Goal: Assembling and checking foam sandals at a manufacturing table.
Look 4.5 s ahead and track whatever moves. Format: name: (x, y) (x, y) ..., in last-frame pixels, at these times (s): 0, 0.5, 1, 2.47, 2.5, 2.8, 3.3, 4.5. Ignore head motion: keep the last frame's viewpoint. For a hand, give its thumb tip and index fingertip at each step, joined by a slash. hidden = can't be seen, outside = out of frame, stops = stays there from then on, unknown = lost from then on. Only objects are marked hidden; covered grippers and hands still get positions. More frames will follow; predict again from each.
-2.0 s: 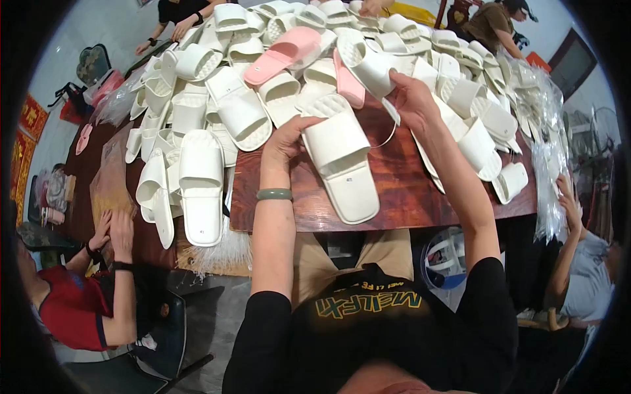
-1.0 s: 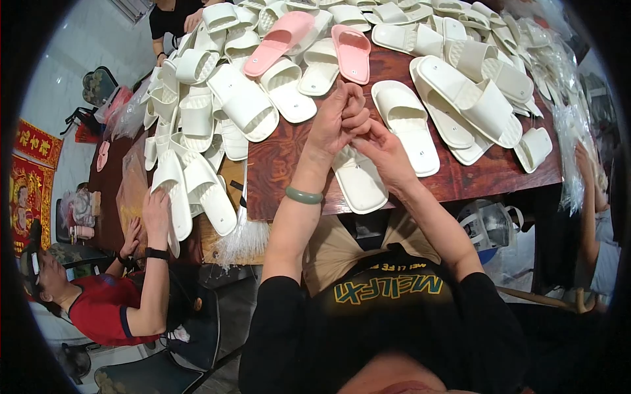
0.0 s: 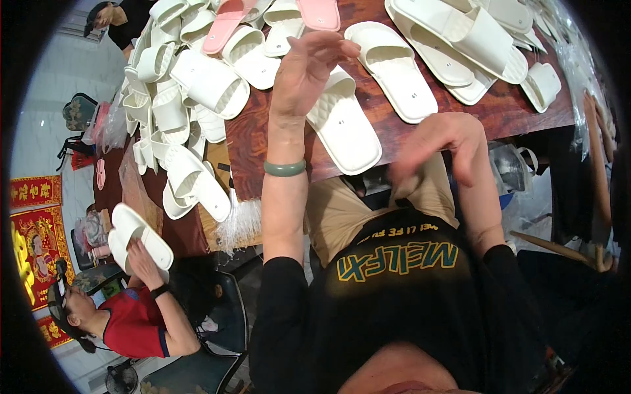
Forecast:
thin plastic tag string: hidden hidden hidden (334, 78) (337, 81) (367, 107) (382, 145) hidden
left hand: (294, 39)/(343, 37) (304, 26)/(348, 28) (304, 36)/(346, 43) (280, 36)/(325, 31) (278, 37)/(323, 32) (288, 31)/(331, 28) (282, 51)/(284, 65) (297, 59)/(294, 61)

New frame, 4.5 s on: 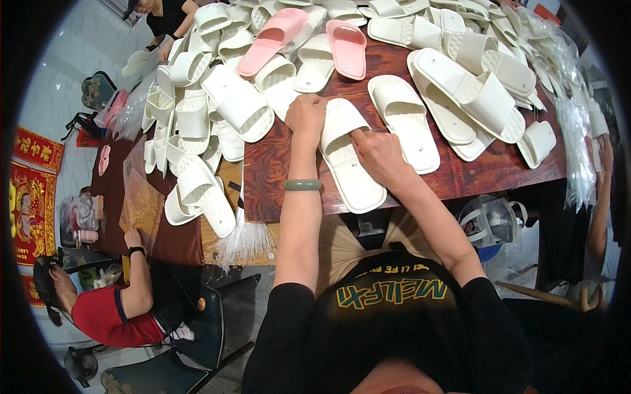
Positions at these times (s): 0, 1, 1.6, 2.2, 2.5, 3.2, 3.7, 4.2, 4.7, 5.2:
left hand: (323, 101)/(319, 101) (368, 89)/(369, 93) (367, 88)/(370, 91) (371, 86)/(376, 90) (382, 89)/(383, 92) (361, 66)/(366, 70) (352, 68)/(359, 69) (355, 72)/(360, 71) (358, 74)/(362, 73) (364, 76)/(368, 78)
right hand: (358, 140)/(360, 138) (395, 201)/(393, 176) (399, 172)/(392, 160) (397, 133)/(394, 128) (397, 133)/(394, 129) (366, 77)/(368, 65) (379, 74)/(377, 70) (374, 77)/(375, 71) (376, 78)/(376, 73) (378, 78)/(378, 76)

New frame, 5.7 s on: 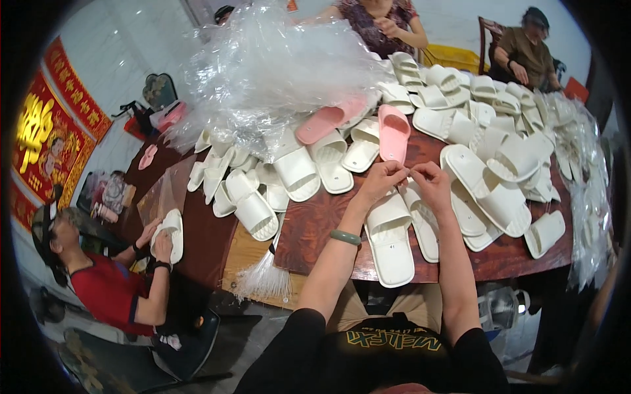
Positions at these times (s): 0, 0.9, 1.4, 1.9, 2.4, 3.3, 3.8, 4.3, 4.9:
left hand: (408, 171)/(409, 174) (409, 171)/(409, 175) (395, 168)/(398, 172) (396, 167)/(396, 173) (413, 173)/(414, 176) (410, 175)/(410, 179) (407, 171)/(408, 176) (390, 161)/(392, 167) (372, 353)/(383, 326)
right hand: (413, 172)/(413, 171) (419, 168)/(418, 167) (404, 170)/(407, 167) (405, 172)/(406, 170) (421, 172)/(421, 170) (418, 174)/(418, 172) (413, 171)/(414, 167) (422, 163)/(420, 161) (423, 168)/(423, 170)

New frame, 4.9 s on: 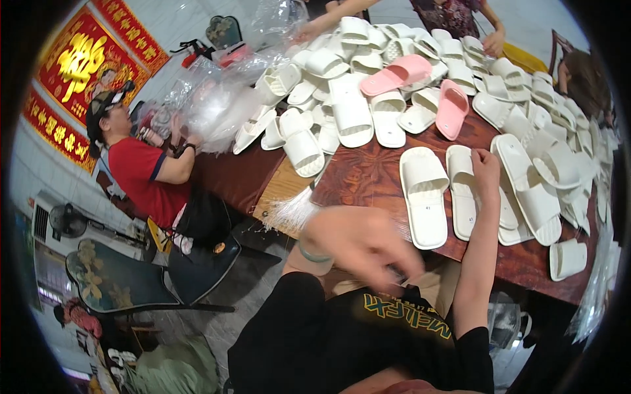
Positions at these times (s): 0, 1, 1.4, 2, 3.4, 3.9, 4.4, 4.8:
white foam sandal: (425, 197) (419, 187) (355, 139) (273, 128) (270, 148) stops
white foam sandal: (462, 191) (455, 198) (379, 171) (288, 135) (290, 144) stops
left hand: (383, 296)/(401, 275) (444, 183)/(433, 184) (350, 159)/(350, 157) (278, 132)/(275, 143) (457, 160)/(456, 158) (460, 160)/(456, 161) (457, 160)/(453, 159) (454, 162)/(453, 162)
right hand: (474, 150)/(474, 153) (472, 149)/(468, 156) (467, 149)/(467, 156) (459, 157)/(461, 157) (467, 157)/(470, 157) stops

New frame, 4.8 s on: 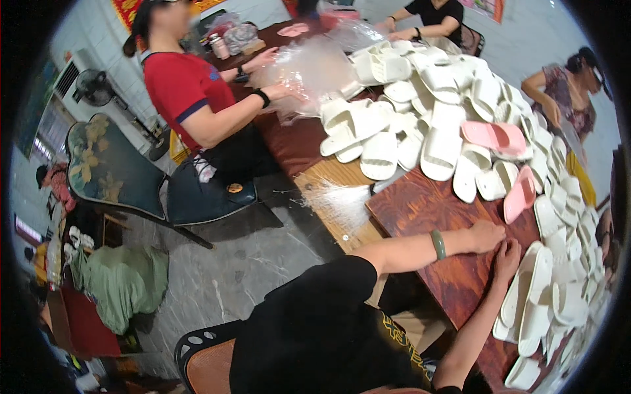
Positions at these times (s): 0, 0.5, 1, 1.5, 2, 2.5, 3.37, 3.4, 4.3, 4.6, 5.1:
left hand: (497, 240)/(495, 238) (502, 239)/(495, 237) (502, 242)/(496, 239) (503, 244)/(498, 240) (502, 246)/(499, 248) (496, 214)/(493, 213) (492, 223)/(488, 221) (491, 223)/(487, 221) (495, 218)/(495, 218) (467, 224)/(468, 226) (448, 214)/(452, 211)
right hand: (507, 242)/(508, 243) (505, 241)/(508, 241) (506, 242)/(507, 243) (509, 243)/(510, 243) (509, 247)/(515, 240) (498, 234)/(504, 232) (497, 237)/(500, 236) (497, 237)/(499, 236) (491, 244)/(500, 233) (491, 246)/(499, 236) (499, 247)/(504, 238)

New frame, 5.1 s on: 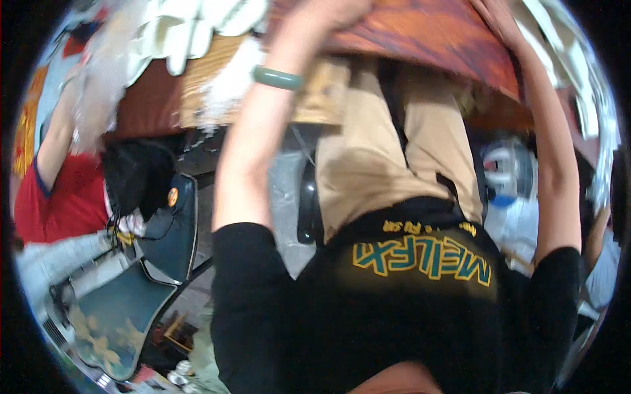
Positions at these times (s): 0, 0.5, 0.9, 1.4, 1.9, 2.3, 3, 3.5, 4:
left hand: outside (398, 3)/(394, 0) outside outside outside outside outside outside outside
right hand: outside (484, 12)/outside (477, 9)/outside (480, 22)/(475, 4) (486, 25)/(478, 8) (486, 25)/(478, 7) (489, 50)/(482, 29) unknown

